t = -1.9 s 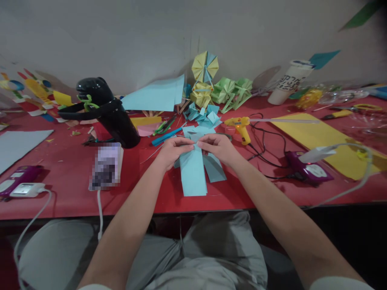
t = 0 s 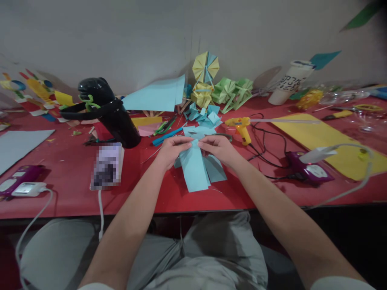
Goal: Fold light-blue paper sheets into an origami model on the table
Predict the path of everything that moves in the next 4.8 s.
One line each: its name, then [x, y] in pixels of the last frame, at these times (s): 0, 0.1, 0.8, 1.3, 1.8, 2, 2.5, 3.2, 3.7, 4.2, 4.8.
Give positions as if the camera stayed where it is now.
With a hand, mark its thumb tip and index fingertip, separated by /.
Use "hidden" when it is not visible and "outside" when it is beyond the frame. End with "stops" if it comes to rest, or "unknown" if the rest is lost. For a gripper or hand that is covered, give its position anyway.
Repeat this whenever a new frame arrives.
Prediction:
folded light-blue paper sheet: [195, 167] [195, 167] [196, 169] [196, 169] [196, 170] [197, 169] [196, 160] [197, 156] [198, 152] [199, 147] [200, 142]
left hand: [194, 145]/[193, 140] [194, 145]/[193, 139] [196, 145]/[195, 140] [196, 146]/[196, 141] [196, 145]/[196, 141] [196, 143]/[195, 138] [190, 135]/[186, 140] [190, 134]/[186, 143] [195, 138]/[190, 145] [196, 140]/[188, 150] [193, 140]/[191, 146]
right hand: [197, 145]/[198, 147] [197, 145]/[198, 147] [198, 145]/[198, 148] [196, 147]/[199, 149] [195, 147]/[199, 151] [196, 145]/[200, 149] [201, 139]/[203, 143] [204, 136]/[205, 141] [207, 132]/[209, 138] [212, 128]/[212, 133] [214, 126]/[214, 132]

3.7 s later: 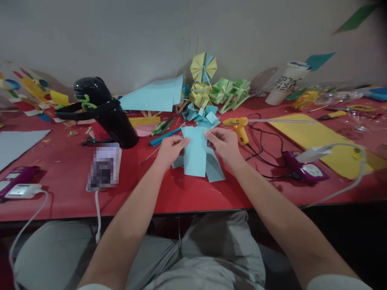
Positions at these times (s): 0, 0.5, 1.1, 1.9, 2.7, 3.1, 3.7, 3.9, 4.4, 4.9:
folded light-blue paper sheet: [195, 152] [197, 147] [198, 142] [202, 138] [202, 139] [203, 141] [198, 146] [200, 144] [200, 143] [198, 146]
left hand: [192, 138]/[188, 145] [194, 140]/[186, 150] [191, 140]/[189, 146] [191, 143]/[189, 148] [191, 148]/[189, 151] [194, 149]/[190, 153] [195, 145]/[189, 153] [196, 149]/[193, 151] [196, 147]/[194, 150] [193, 143]/[191, 148]
right hand: [204, 132]/[207, 138] [209, 128]/[209, 133] [211, 126]/[212, 132] [217, 123]/[216, 129] [217, 123]/[217, 128] [216, 124]/[216, 129] [210, 127]/[211, 134] stops

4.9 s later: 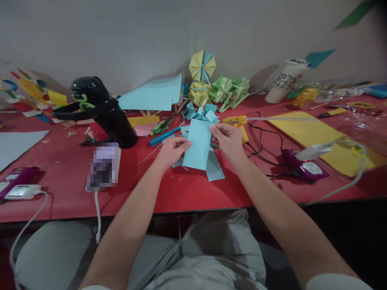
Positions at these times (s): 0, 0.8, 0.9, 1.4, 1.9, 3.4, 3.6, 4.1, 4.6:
folded light-blue paper sheet: [197, 145] [191, 160] [192, 161] [191, 152] [193, 149] [191, 150] stops
left hand: [192, 142]/[190, 147] [189, 151]/[190, 154] [190, 151]/[192, 154] [182, 145]/[183, 149] [179, 144]/[181, 144] [190, 142]/[186, 136] [190, 144]/[186, 138] [192, 143]/[189, 139] [190, 142]/[191, 138]
right hand: [209, 126]/[210, 132] [194, 148]/[195, 149] [194, 148]/[195, 150] [199, 137]/[200, 143] [203, 132]/[206, 143] [203, 140]/[193, 139] [199, 138]/[193, 141] [193, 145]/[195, 142] [193, 145]/[196, 142]

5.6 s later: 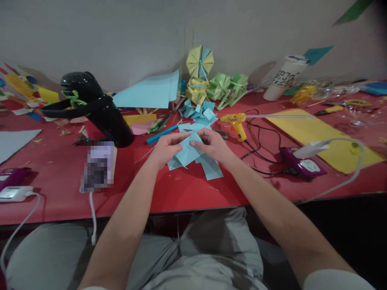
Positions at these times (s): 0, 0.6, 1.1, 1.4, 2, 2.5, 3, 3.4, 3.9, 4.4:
folded light-blue paper sheet: [189, 150] [189, 152] [188, 152] [187, 148] [188, 146] [192, 143] [193, 145] stops
left hand: [183, 149]/[192, 134] [189, 143]/[189, 136] [189, 144]/[189, 138] [186, 140]/[185, 134] [184, 142]/[183, 137] [187, 139]/[186, 133] [189, 138]/[186, 138] stops

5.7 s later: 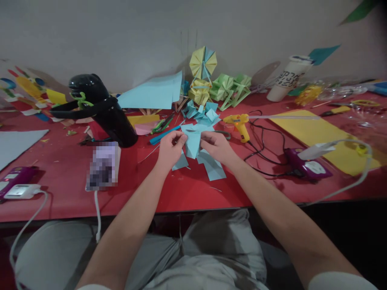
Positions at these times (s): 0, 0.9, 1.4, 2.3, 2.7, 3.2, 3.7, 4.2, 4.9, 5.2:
folded light-blue paper sheet: [193, 144] [191, 145] [192, 145] [193, 145] [192, 144] [191, 143] [195, 148] [199, 145] [190, 154] [190, 153]
left hand: [188, 135]/[186, 139] [189, 138]/[188, 135] [189, 138]/[188, 135] [190, 137]/[188, 134] [190, 138]/[189, 135] [189, 136]/[188, 133] [195, 142]/[192, 146] [191, 139]/[191, 141] [184, 137]/[185, 140] [185, 135]/[185, 138]
right hand: [197, 142]/[200, 146] [194, 139]/[207, 146] [197, 135]/[204, 144] [199, 133]/[200, 141] [199, 134]/[201, 138] [199, 135]/[201, 136] [201, 132]/[197, 136] [200, 136]/[200, 135] [198, 146]/[185, 141] [206, 149]/[185, 142]

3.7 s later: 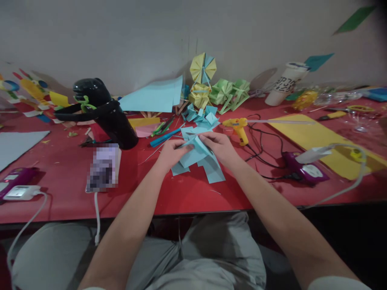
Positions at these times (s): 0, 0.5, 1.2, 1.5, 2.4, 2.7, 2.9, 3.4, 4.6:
folded light-blue paper sheet: [195, 151] [199, 148] [189, 157] [190, 156] [191, 152] [193, 153] [192, 153] [194, 155] [199, 161]
left hand: [194, 145]/[191, 149] [191, 142]/[191, 144] [184, 140]/[185, 142] [185, 138]/[185, 141] [186, 137]/[185, 138] [187, 138]/[186, 139] [188, 139]/[186, 139] [190, 141]/[189, 142] [196, 145]/[193, 148]
right hand: [200, 136]/[196, 139] [199, 139]/[199, 138] [197, 149]/[185, 144] [206, 152]/[185, 144] [192, 148]/[191, 138] [193, 147]/[192, 138] [193, 148]/[192, 139] [194, 143]/[195, 143] [194, 146]/[195, 148]

